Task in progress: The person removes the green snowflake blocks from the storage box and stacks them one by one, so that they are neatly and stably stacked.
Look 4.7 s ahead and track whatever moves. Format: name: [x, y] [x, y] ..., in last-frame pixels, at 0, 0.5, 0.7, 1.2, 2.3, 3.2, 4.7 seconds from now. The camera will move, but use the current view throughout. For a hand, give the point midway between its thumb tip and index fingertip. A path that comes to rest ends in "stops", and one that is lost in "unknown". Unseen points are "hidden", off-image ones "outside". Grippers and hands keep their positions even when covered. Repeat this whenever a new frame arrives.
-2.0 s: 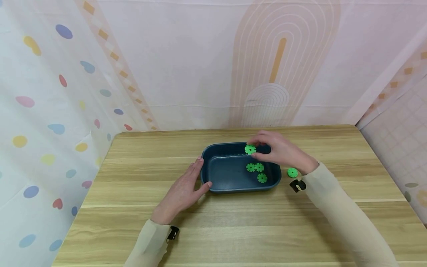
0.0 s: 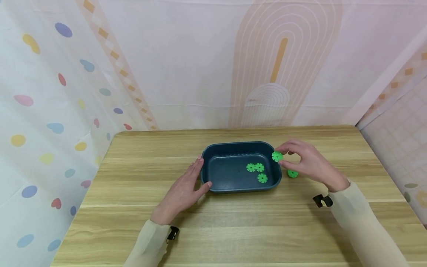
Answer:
green snowflake block: [277, 156] [283, 160] [286, 162] [291, 164] [295, 170] stops
right hand: [267, 158] [272, 161] [276, 163] [281, 165] [284, 170] stops

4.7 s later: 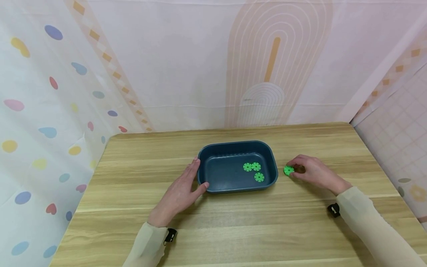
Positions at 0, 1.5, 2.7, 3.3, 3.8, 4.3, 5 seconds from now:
right hand: [278, 170] [277, 163] [243, 168] [234, 168] [231, 169] [227, 170] [229, 165]

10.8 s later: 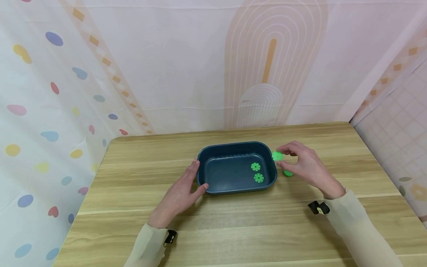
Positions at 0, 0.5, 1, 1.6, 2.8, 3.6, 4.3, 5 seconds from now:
green snowflake block: [278, 156] [285, 158] [289, 162] [291, 165] [291, 167] [289, 170] stops
right hand: [268, 156] [274, 159] [279, 163] [280, 167] [281, 167] [279, 170] stops

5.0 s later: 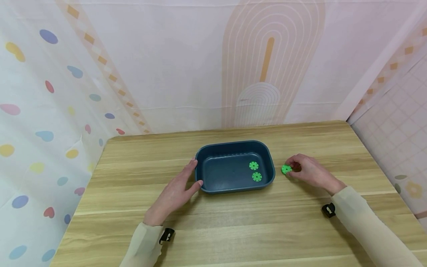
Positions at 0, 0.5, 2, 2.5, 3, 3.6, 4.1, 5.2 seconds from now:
green snowflake block: [254, 165] [254, 165] [254, 165] [254, 165] [254, 165] [248, 166] [243, 167] [237, 169]
right hand: [276, 170] [277, 169] [259, 163] [246, 169] [235, 168] [229, 168] stops

